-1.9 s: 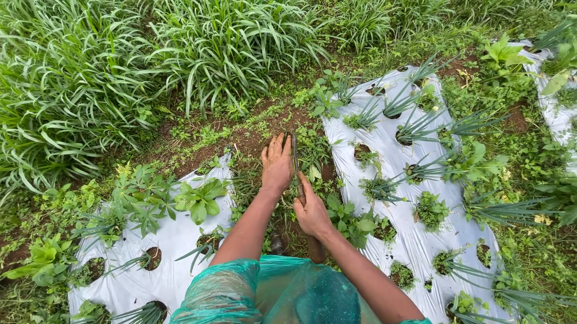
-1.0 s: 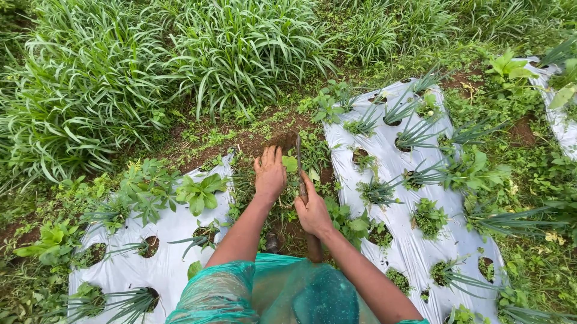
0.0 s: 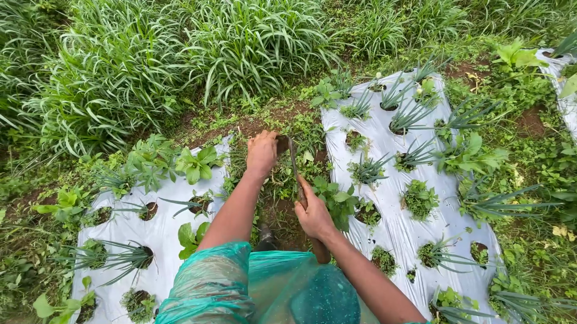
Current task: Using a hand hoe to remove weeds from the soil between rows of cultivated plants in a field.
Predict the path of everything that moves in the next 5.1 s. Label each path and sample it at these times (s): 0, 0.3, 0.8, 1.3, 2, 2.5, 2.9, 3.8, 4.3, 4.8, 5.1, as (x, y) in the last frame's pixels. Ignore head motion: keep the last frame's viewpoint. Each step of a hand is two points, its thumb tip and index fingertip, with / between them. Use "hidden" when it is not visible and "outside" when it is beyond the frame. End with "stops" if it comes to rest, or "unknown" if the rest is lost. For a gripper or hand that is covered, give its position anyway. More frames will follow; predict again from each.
hand hoe with wooden handle: (298, 181) (298, 186) (282, 204) (260, 240) (271, 260) (297, 293) outside outside outside outside outside
left hand: (275, 142)/(277, 139) (267, 150)/(261, 152) (261, 165)/(262, 163) (234, 200)/(238, 198) (237, 221)/(231, 229) (266, 249)/(272, 240) (285, 296)/(290, 276) outside outside outside outside
right hand: (298, 204)/(299, 176) (298, 210)/(300, 182) (283, 231)/(283, 202) (261, 266)/(263, 236) (268, 287)/(274, 257) (293, 322)/(298, 288) outside outside outside outside outside

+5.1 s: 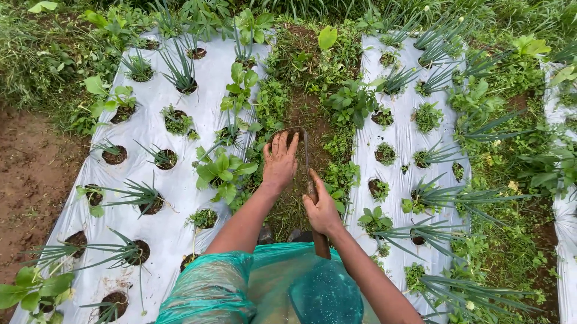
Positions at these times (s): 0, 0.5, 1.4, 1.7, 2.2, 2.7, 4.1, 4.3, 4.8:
hand hoe with wooden handle: (309, 176) (318, 197) (337, 255) (323, 271) (275, 322) outside outside outside outside
left hand: (294, 164)/(296, 138) (298, 180)/(299, 163) (305, 240)/(301, 216) (291, 257)/(286, 235) (260, 291)/(259, 269) (225, 320)/(223, 297) outside outside outside
right hand: (308, 198)/(311, 171) (315, 220)/(319, 191) (336, 281)/(337, 249) (323, 297)/(322, 265) outside/(277, 313) outside outside outside outside

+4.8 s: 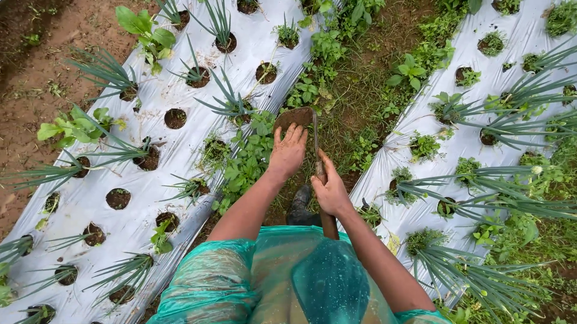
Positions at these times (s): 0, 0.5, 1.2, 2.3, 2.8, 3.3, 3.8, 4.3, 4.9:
hand hoe with wooden handle: (318, 158) (275, 185) (253, 221) (279, 275) (279, 288) (269, 287) (217, 281) (220, 305) (216, 310)
left hand: (302, 149)/(305, 134) (244, 145)/(240, 138) (212, 177)/(215, 177) (245, 220)/(241, 223) (235, 238)/(239, 236) (225, 244)/(228, 239) (178, 236)/(181, 230) (166, 256)/(171, 243) (169, 252)/(176, 247)
right hand: (315, 176)/(320, 149) (273, 205)/(277, 177) (245, 239)/(258, 213) (271, 294)/(283, 266) (273, 309)/(283, 280) (260, 306)/(273, 279) (206, 297)/(222, 273) (206, 318)/(226, 300) outside/(223, 306)

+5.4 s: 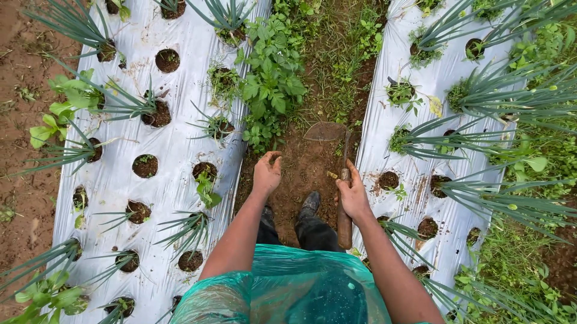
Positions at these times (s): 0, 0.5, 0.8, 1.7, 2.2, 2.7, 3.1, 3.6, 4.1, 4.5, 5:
hand hoe with wooden handle: (345, 167) (348, 163) (332, 158) (321, 135) (319, 123) (316, 117) (314, 119) (307, 121) stops
left hand: (277, 156)/(279, 154) (284, 165)/(286, 163) (281, 156)/(283, 155) (292, 143)/(293, 142) (294, 130)/(294, 129) (287, 126)/(287, 125) (284, 127)/(282, 124) stops
right hand: (340, 182)/(349, 162) (341, 175)/(349, 164) (327, 166)/(334, 157) (317, 140)/(324, 134) (316, 128)/(321, 121) (311, 123)/(318, 117) (310, 125)/(316, 118) (305, 126)/(310, 119) stops

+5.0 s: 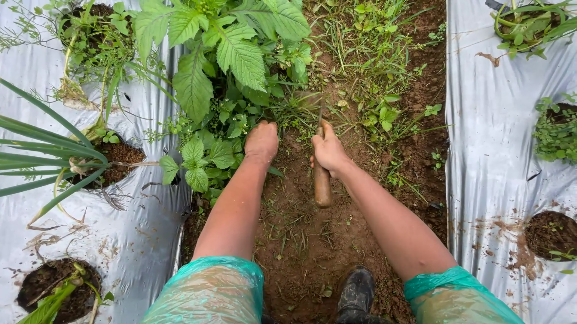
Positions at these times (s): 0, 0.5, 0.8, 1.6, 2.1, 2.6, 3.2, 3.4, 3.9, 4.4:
hand hoe with wooden handle: (320, 127) (344, 113) (319, 125) (338, 116) (313, 153) (314, 148) (326, 153) (337, 141) (326, 168) (327, 163)
left hand: (269, 136)/(273, 136) (271, 135)/(274, 135) (270, 136)/(273, 135) (269, 134)/(272, 126) (270, 143)/(270, 133) (267, 139)/(268, 136) (274, 133)/(277, 131) (273, 134)/(277, 132) (278, 139)/(285, 127) (290, 156)/(294, 149)
right hand: (318, 137)/(327, 122) (330, 127)/(342, 113) (316, 138)/(324, 122) (325, 130)/(338, 115) (314, 170)/(314, 148) (315, 165)/(315, 145) (327, 168)/(327, 150) (333, 156)/(337, 137) (325, 191)/(324, 166) (323, 183)/(324, 156)

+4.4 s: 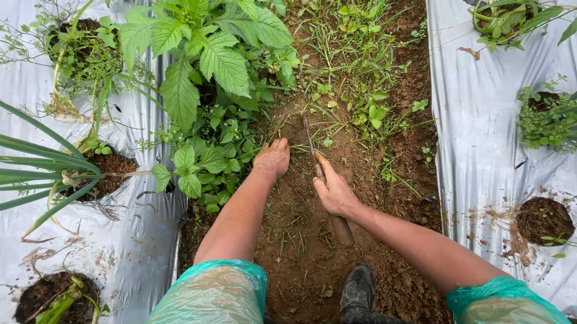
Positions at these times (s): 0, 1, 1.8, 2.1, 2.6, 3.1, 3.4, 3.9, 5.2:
hand hoe with wooden handle: (317, 162) (297, 154) (292, 170) (286, 163) (286, 148) (276, 165) (288, 142) (295, 160) (340, 150)
left hand: (282, 157)/(286, 151) (259, 194)/(269, 187) (256, 204)/(259, 192) (256, 199)/(258, 186) (255, 197)/(258, 190) (236, 207)/(236, 195) (245, 210)/(248, 202) (247, 214)/(249, 207) (258, 198)/(257, 178)
right hand: (315, 182)/(315, 155) (296, 168)/(298, 151) (289, 186)/(291, 170) (282, 181)/(288, 163) (281, 162)/(287, 147) (276, 179)/(278, 162) (282, 158)/(288, 141) (299, 177)/(297, 158) (338, 165)/(339, 146)

